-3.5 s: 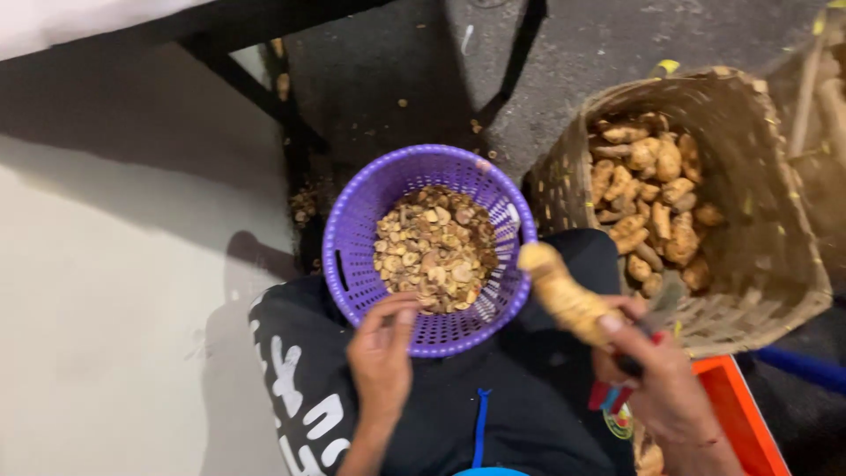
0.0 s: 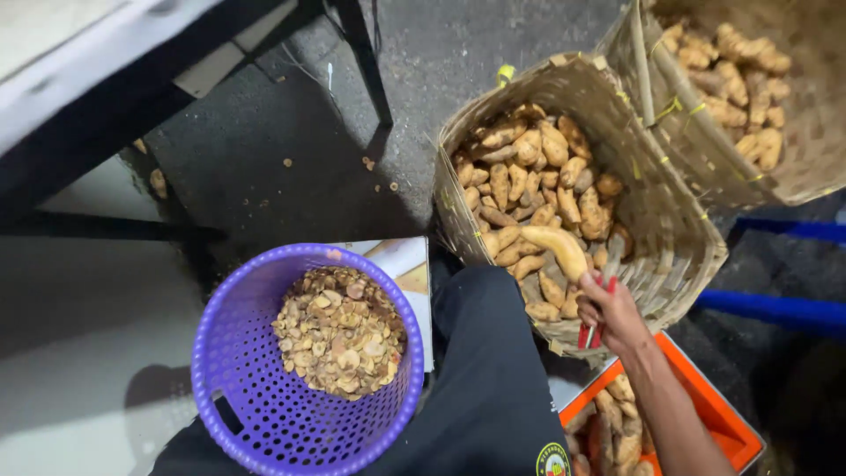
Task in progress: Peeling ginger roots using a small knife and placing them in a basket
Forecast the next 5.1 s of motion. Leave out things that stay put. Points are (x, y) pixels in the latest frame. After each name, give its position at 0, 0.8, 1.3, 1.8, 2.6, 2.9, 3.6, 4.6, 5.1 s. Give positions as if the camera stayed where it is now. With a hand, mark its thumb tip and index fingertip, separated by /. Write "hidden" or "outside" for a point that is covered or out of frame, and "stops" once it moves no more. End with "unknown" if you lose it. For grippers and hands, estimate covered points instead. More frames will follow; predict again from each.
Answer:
smooth elongated ginger root: (560, 247) outside outside outside outside outside outside outside (306, 455)
small red-handled knife: (601, 301) (466, 445) (473, 441) outside outside outside outside (483, 402) (427, 443)
left hand: (358, 475)/(362, 450) outside/(336, 459) outside outside outside outside outside outside (296, 454)/(287, 428)
right hand: (580, 273)/(583, 278) (433, 427)/(431, 444) (444, 411)/(456, 441) (406, 450)/outside (385, 460)/outside (397, 455)/outside (412, 468)/outside (475, 397)/(485, 412) (391, 445)/(397, 455)

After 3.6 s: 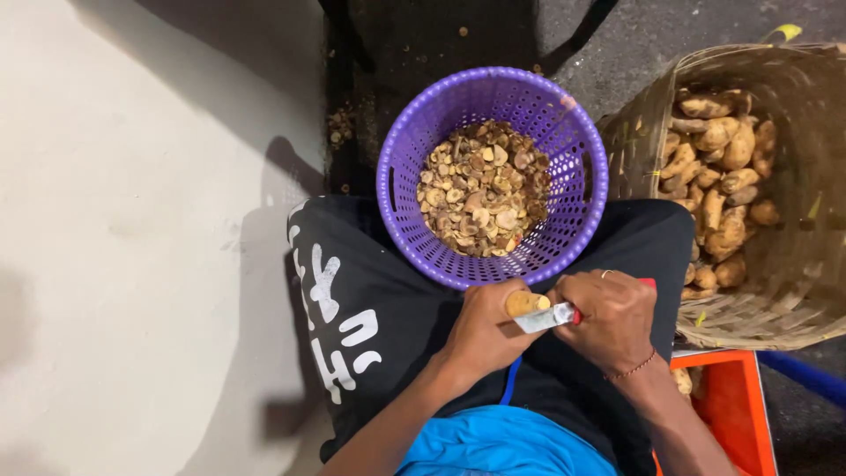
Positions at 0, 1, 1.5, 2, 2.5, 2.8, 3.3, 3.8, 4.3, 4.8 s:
smooth elongated ginger root: (525, 305) (525, 316) (484, 241) (535, 276) (516, 292) (522, 291) (518, 310) (522, 301) (518, 311) (525, 325)
small red-handled knife: (579, 312) (609, 278) (583, 276) (637, 265) (604, 268) (577, 294) (582, 289) (572, 303) (585, 295) (597, 272)
left hand: (545, 319)/(526, 314) (538, 321)/(520, 322) (481, 234)/(468, 215) (483, 271)/(510, 265) (554, 306)/(535, 310) (545, 310)/(533, 302) (544, 321)/(530, 311) (547, 321)/(534, 315) (535, 325)/(520, 319) (547, 344)/(530, 333)
right hand: (553, 295)/(562, 311) (603, 271)/(607, 286) (546, 268)/(543, 280) (586, 251)/(572, 241) (566, 249)/(612, 283) (552, 262)/(570, 297) (559, 276)/(568, 286) (553, 287)/(561, 303) (557, 292)/(569, 295) (578, 265)/(593, 280)

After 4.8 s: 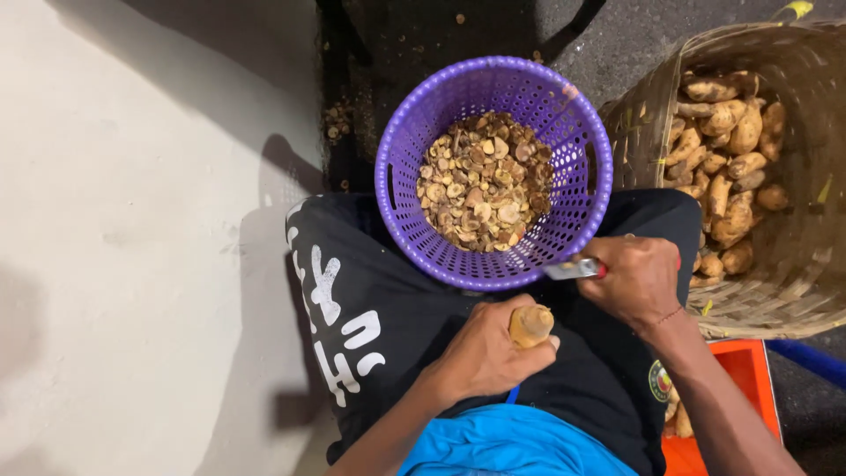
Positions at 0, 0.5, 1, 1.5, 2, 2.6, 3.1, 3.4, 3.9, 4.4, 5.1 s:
smooth elongated ginger root: (530, 325) (525, 304) (521, 310) (523, 327) (520, 306) (521, 305) (521, 311) (518, 304) (512, 312) (519, 330) (515, 320)
small red-handled knife: (603, 267) (576, 305) (587, 295) (591, 274) (572, 307) (571, 307) (600, 276) (570, 309) (579, 292) (591, 266) (580, 266)
left hand: (553, 344)/(535, 333) (552, 322)/(534, 317) (543, 325)/(527, 318) (545, 348)/(530, 335) (548, 326)/(532, 318) (544, 328)/(524, 321) (538, 328)/(516, 317) (542, 340)/(528, 338) (538, 345)/(524, 356) (543, 369)/(530, 373) (541, 357)/(524, 368)
right hand: (583, 260)/(599, 276) (553, 292)/(570, 307) (564, 287)/(578, 296) (573, 272)/(590, 282) (548, 297)/(565, 309) (551, 306)/(569, 309) (587, 275)/(598, 282) (547, 301)/(557, 310) (555, 288)/(566, 292) (574, 263)/(588, 272) (566, 264)/(582, 271)

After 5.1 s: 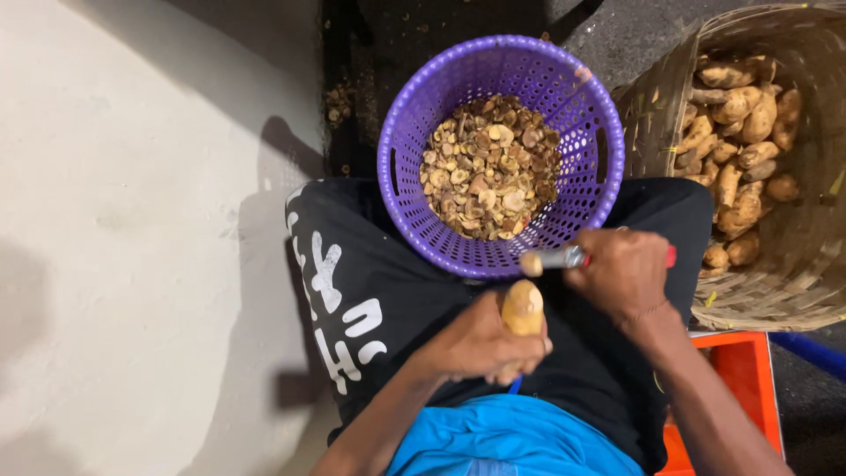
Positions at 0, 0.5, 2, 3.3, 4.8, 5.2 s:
smooth elongated ginger root: (522, 312) (514, 283) (524, 290) (521, 296) stops
small red-handled knife: (588, 257) (575, 269) (570, 293) (567, 291) (579, 287) (584, 285)
left hand: (548, 351)/(531, 362) (542, 308)/(527, 318) (546, 332)/(529, 328) (536, 316)/(520, 306) (523, 315)/(511, 297) (534, 313)/(523, 291)
right hand: (574, 255)/(591, 263) (545, 265)/(574, 283) (554, 290)/(568, 292) (554, 285)/(570, 296) (560, 284)/(572, 288) (563, 273)/(583, 293)

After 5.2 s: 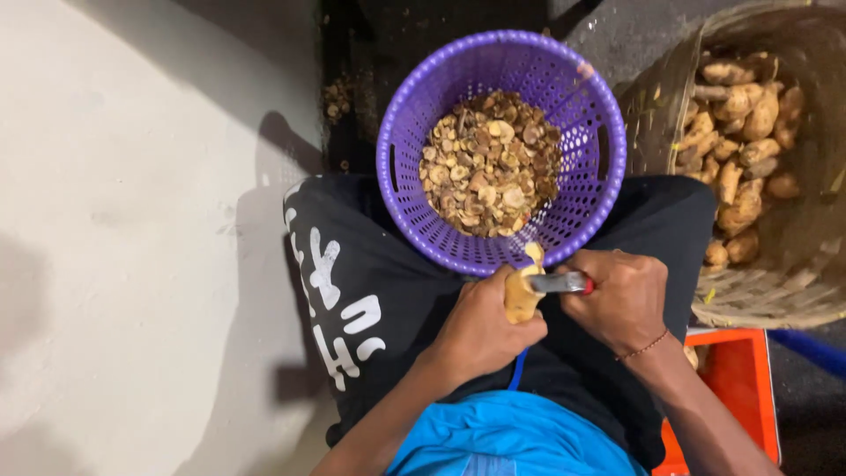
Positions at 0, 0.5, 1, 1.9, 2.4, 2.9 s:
smooth elongated ginger root: (522, 295) (529, 293) (527, 303) (523, 301) (525, 295) (528, 315)
small red-handled knife: (586, 283) (579, 299) (609, 262) (590, 278) (575, 300) (589, 260)
left hand: (535, 311)/(524, 289) (547, 319)/(533, 302) (542, 327)/(528, 306) (544, 326)/(527, 306) (543, 328)/(531, 311) (546, 342)/(534, 323)
right hand: (564, 271)/(584, 291) (557, 289)/(573, 300) (594, 254)/(607, 270) (571, 271)/(588, 282) (556, 293)/(575, 301) (577, 258)/(585, 261)

